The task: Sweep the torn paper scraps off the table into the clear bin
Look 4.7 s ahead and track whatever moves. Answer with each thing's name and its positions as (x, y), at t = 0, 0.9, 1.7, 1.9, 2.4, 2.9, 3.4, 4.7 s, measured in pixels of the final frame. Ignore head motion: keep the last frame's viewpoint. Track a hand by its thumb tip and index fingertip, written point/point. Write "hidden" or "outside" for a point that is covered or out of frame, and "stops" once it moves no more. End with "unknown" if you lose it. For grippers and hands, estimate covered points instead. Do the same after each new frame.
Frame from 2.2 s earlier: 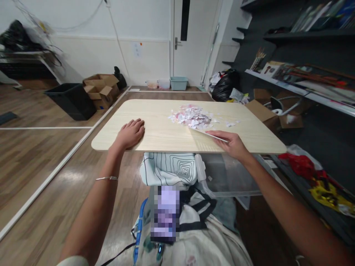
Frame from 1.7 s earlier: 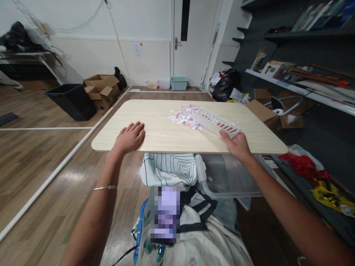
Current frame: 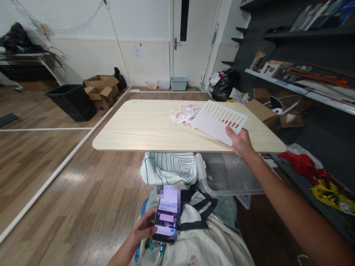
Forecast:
white slotted plastic panel: (219, 123) (218, 124) (218, 124) (218, 124) (217, 124) (218, 125) (217, 125) (208, 116)
right hand: (224, 126)/(220, 123) (224, 126)/(219, 124) (224, 126)/(221, 125) (224, 126)/(221, 125) (223, 126)/(220, 125) (224, 126)/(221, 125) (223, 126)/(221, 126) (213, 115)/(212, 117)

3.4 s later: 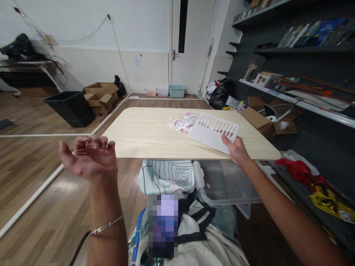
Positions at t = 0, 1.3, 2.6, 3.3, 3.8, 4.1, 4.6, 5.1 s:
white slotted plastic panel: (214, 133) (204, 124) (206, 125) (204, 126) (203, 128) (201, 129) stops
left hand: (37, 141)/(86, 142) (148, 132)/(146, 128) (139, 121)/(133, 123) (142, 130)/(136, 133) stops
right hand: (219, 134)/(217, 134) (209, 124)/(208, 125) (208, 122)/(209, 125) (205, 124)/(208, 127) (205, 125)/(208, 128) (204, 127)/(207, 129) (204, 125)/(205, 130) (202, 127)/(203, 130)

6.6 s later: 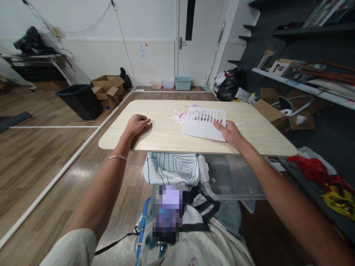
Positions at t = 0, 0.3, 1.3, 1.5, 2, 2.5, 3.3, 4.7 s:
white slotted plastic panel: (205, 123) (204, 125) (203, 128) (202, 131) (203, 127) (202, 128) (203, 129) (202, 134)
right hand: (209, 121)/(208, 125) (208, 122)/(209, 125) (206, 130)/(210, 132) (206, 131)/(211, 132) (207, 126)/(208, 127) (206, 128)/(208, 129) (206, 128)/(209, 131) (206, 132)/(210, 134)

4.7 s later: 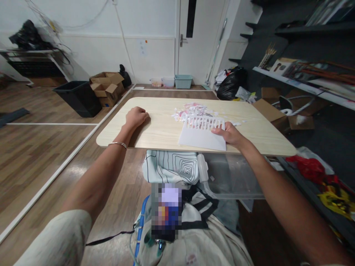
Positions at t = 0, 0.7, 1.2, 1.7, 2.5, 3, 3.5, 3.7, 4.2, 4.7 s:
white slotted plastic panel: (203, 133) (208, 123) (207, 135) (209, 123) (207, 122) (203, 130) (203, 132) (206, 126) (203, 132) (202, 133)
right hand: (207, 131)/(211, 133) (211, 121)/(215, 123) (209, 130)/(216, 133) (213, 118)/(215, 123) (211, 118)/(213, 124) (209, 126)/(211, 133) (209, 128)/(211, 134) (213, 122)/(213, 129) (208, 128)/(211, 135) (207, 129)/(210, 134)

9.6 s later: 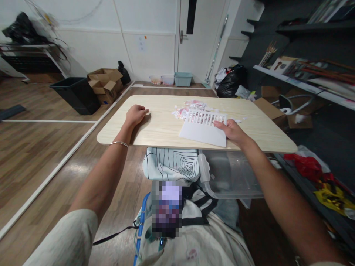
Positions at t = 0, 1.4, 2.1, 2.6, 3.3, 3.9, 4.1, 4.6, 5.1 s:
white slotted plastic panel: (204, 129) (258, 117) (250, 122) (242, 131) (244, 130) (246, 120) (239, 119) (225, 116) (228, 127)
right hand: (208, 124)/(213, 130) (270, 107)/(274, 112) (257, 114)/(262, 116) (244, 121)/(250, 125) (248, 119)/(254, 122) (254, 112)/(259, 116) (248, 115)/(251, 118) (235, 109)/(236, 114) (227, 131)/(233, 125)

